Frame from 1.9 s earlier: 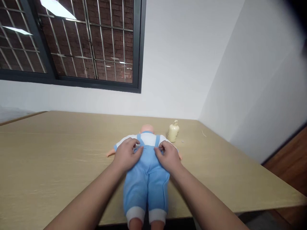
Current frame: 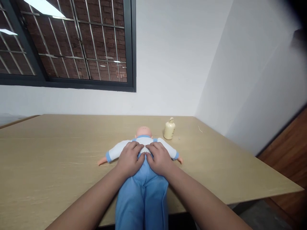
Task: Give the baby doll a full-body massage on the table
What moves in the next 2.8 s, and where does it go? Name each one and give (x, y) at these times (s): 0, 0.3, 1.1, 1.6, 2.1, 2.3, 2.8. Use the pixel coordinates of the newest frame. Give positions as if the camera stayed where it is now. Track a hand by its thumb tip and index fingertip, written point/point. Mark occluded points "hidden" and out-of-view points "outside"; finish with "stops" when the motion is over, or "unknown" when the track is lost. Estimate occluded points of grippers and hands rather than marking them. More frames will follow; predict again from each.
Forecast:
left hand: (144, 152)/(145, 147) (144, 152)/(145, 148) (145, 152)/(146, 148) (145, 154)/(146, 147) (144, 153)/(146, 143) (144, 152)/(145, 143) (138, 150)/(128, 163)
right hand: (147, 153)/(145, 147) (147, 153)/(146, 148) (147, 151)/(145, 148) (146, 152)/(145, 147) (146, 151)/(146, 141) (146, 151)/(146, 142) (152, 149)/(156, 143)

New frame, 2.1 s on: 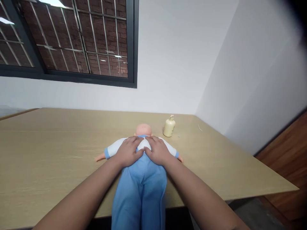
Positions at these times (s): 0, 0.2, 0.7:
left hand: (143, 149)/(145, 139) (144, 148)/(145, 139) (137, 145)/(127, 158)
right hand: (146, 147)/(146, 137) (145, 146)/(146, 138) (151, 145)/(155, 139)

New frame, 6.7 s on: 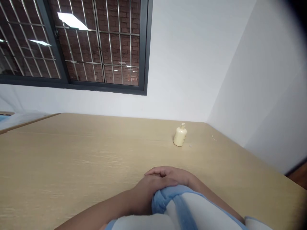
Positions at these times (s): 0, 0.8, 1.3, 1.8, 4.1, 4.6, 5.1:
baby doll in blue overalls: (175, 210) (174, 208) (170, 199) (162, 169) (150, 171) stops

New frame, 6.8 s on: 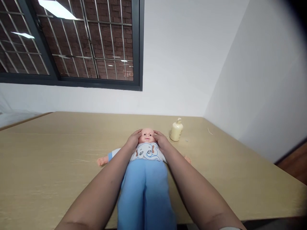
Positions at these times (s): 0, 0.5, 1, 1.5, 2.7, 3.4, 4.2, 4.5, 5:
left hand: (144, 132)/(144, 130) (145, 132)/(143, 130) (146, 133)/(143, 130) (145, 132)/(143, 130) (144, 134)/(143, 131) (144, 133)/(145, 131) (148, 142)/(145, 132) (148, 143)/(145, 133) (145, 141)/(143, 133)
right hand: (151, 134)/(152, 131) (151, 133)/(152, 131) (149, 135)/(152, 131) (152, 134)/(152, 131) (152, 135)/(152, 132) (152, 133)/(152, 132) (147, 144)/(150, 133) (147, 145)/(150, 133) (152, 143)/(150, 133)

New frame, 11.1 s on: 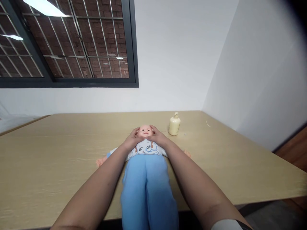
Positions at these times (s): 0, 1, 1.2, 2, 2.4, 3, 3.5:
baby doll in blue overalls: (146, 164) (146, 165) (146, 165) (146, 164) (152, 160) stops
left hand: (145, 138)/(141, 128) (141, 137)/(140, 130) (139, 136)/(139, 133) (138, 136)/(139, 133) (139, 128)/(140, 128) (167, 109)/(171, 115) (164, 112)/(169, 117)
right hand: (146, 139)/(151, 126) (151, 135)/(150, 126) (153, 133)/(150, 130) (154, 132)/(151, 132) (160, 126)/(156, 121) (176, 121)/(174, 110) (177, 123)/(175, 112)

